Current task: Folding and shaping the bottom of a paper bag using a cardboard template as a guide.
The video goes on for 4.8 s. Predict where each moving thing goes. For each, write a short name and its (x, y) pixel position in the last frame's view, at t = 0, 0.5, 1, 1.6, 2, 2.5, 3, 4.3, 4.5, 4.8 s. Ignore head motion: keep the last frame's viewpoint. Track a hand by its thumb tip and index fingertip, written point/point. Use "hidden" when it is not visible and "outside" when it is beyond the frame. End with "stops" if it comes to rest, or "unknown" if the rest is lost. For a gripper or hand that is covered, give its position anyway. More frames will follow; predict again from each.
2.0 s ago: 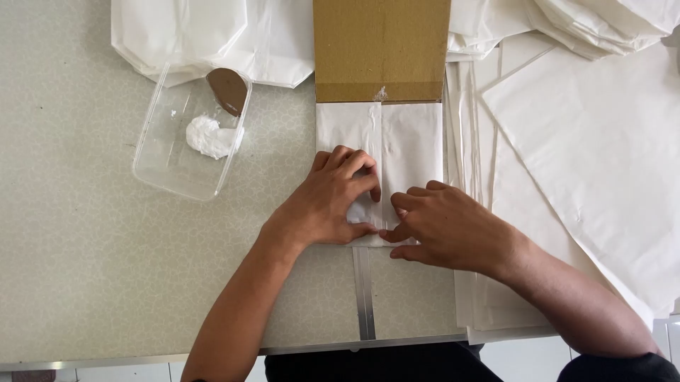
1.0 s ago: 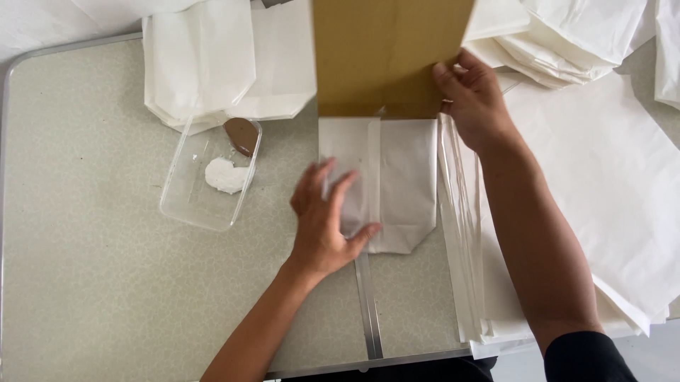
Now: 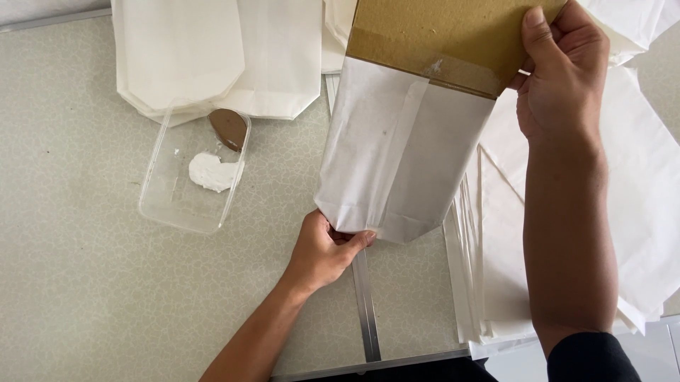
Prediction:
brown cardboard template: (444, 37) (447, 35) (469, 17) (476, 21) (483, 25) (464, 28) (437, 37) (400, 46) (391, 56) (369, 73)
white paper bag: (399, 153) (401, 156) (387, 137) (384, 128) (403, 140) (412, 157) (401, 170) (394, 188) (391, 195) (391, 214)
left hand: (377, 234)/(367, 229) (376, 239)/(366, 237) (364, 250)/(372, 215) (331, 208)/(366, 213) (361, 228)/(367, 254) (365, 234)/(349, 224) (365, 253)/(359, 213) (388, 265)/(369, 234) (392, 272)/(380, 256) (406, 289)/(385, 259)
right hand: (533, 8)/(520, 11) (531, 7)/(520, 6) outside outside outside/(598, 16) outside/(566, 22) (516, 3)/outside outside outside (421, 19)/(417, 17)

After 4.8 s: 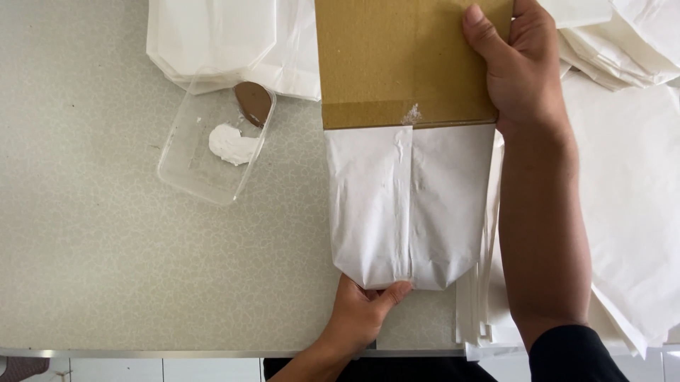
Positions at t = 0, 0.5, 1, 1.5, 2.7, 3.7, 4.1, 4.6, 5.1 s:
brown cardboard template: (409, 58) (417, 57) (420, 51) (414, 55) (495, 15) (486, 16) (481, 20) (493, 18) (485, 19)
white paper bag: (408, 207) (410, 206) (407, 197) (402, 209) (431, 137) (411, 120) (411, 125) (413, 115) (411, 116)
left hand: (412, 283)/(393, 251) (410, 287)/(391, 252) (401, 280)/(390, 262) (340, 178)/(344, 183) (354, 186)/(340, 179) (384, 191)/(355, 169) (382, 187)/(349, 179) (380, 187)/(350, 179) (370, 178)/(350, 183)
right hand: (470, 7)/(465, 6) (477, 6)/(473, 3) (483, 1)/outside (481, 16)/outside outside outside outside outside outside

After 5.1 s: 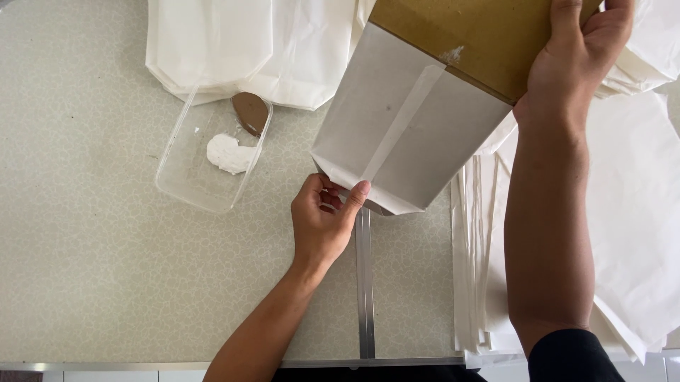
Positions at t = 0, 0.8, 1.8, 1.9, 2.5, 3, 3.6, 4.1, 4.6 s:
brown cardboard template: (473, 32) (526, 30) (480, 26) (480, 28) (481, 26) (500, 19) (493, 25) (501, 20) (506, 20)
white paper bag: (404, 125) (426, 123) (414, 131) (414, 132) (416, 135) (414, 118) (431, 135) (421, 117) (418, 114)
left hand: (365, 186)/(346, 192) (376, 204)/(377, 200) (376, 211)/(380, 211) (377, 214)/(379, 213) (379, 218)/(381, 219) (353, 202)/(360, 188) (361, 206)/(355, 234) (375, 208)/(377, 208) (371, 204)/(363, 205)
right hand: outside outside (530, 1)/(532, 0) (530, 2)/(535, 1) outside outside outside outside outside

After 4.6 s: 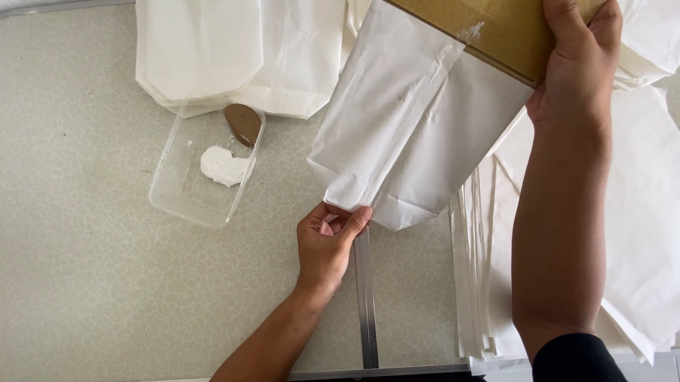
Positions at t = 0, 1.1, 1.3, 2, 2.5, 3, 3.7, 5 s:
brown cardboard template: (497, 23) (455, 32) (443, 31) (447, 27) (419, 43) (394, 48) (374, 115) (379, 85)
white paper bag: (411, 121) (410, 140) (406, 145) (412, 155) (409, 186) (396, 201) (371, 251) (379, 226)
left hand: (368, 213)/(360, 214) (387, 232)/(387, 223) (388, 230)/(373, 251) (397, 249)/(384, 244) (363, 193)/(359, 193) (338, 119)/(344, 101) (330, 170)/(303, 127) (329, 146)/(325, 120)
right hand: outside outside/(506, 6) (489, 6)/(490, 4) (496, 10)/(494, 2) (480, 29)/outside (439, 70)/outside (403, 178)/(400, 157) (454, 135)/(442, 114)

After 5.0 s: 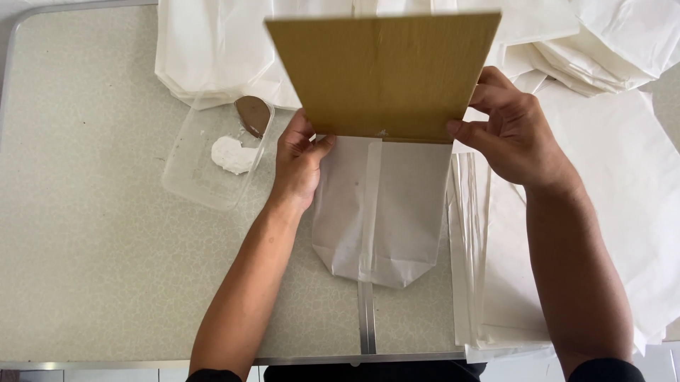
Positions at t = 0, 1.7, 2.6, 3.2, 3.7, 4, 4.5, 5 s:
brown cardboard template: (382, 76) (390, 229) (381, 287) (384, 286) (368, 246) (326, 167) (388, 56) (396, 49)
white paper bag: (379, 210) (524, 113) (414, 162) (416, 163) (470, 115) (545, 139) (454, 207) (411, 171)
left hand: (334, 136)/(331, 110) (377, 175)/(337, 188) (368, 258)/(371, 216) (370, 258)/(371, 211) (356, 218)/(344, 212) (354, 167)/(348, 160) (357, 101)/(349, 114) (330, 136)/(310, 116)
right hand: (451, 123)/(440, 102) (642, 20)/(612, 22) (437, 91)/(453, 80) (439, 88)/(448, 78) (557, 53)/(578, 13) unknown

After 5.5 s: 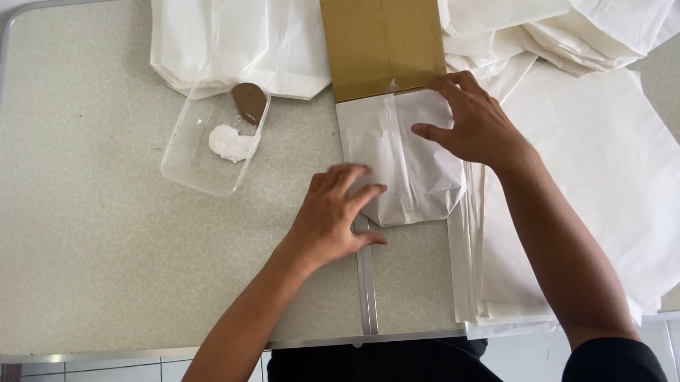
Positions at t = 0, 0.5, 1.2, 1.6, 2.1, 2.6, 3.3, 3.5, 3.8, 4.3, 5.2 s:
white paper bag: (401, 158) (386, 161) (384, 159) (386, 159) (389, 159) (386, 159) (385, 162) (386, 162) (385, 168) stops
left hand: (386, 243)/(380, 187) (362, 190)/(360, 197) (363, 180)/(358, 188) (370, 134)/(373, 131) (376, 101)/(386, 88) (376, 105)/(386, 90) (366, 117)/(373, 93) (367, 123)/(372, 97) (369, 132)/(372, 107) (383, 245)/(373, 219) (369, 193)/(373, 182)
right hand: (418, 131)/(428, 85) (406, 148)/(408, 133) (387, 204)/(394, 184) (389, 195)/(394, 197) (416, 210)/(410, 235) (392, 209)/(403, 216) (401, 131)/(403, 104) (397, 125)/(396, 97) (396, 132)/(394, 103) (396, 139)/(396, 103) (400, 224)/(405, 211)

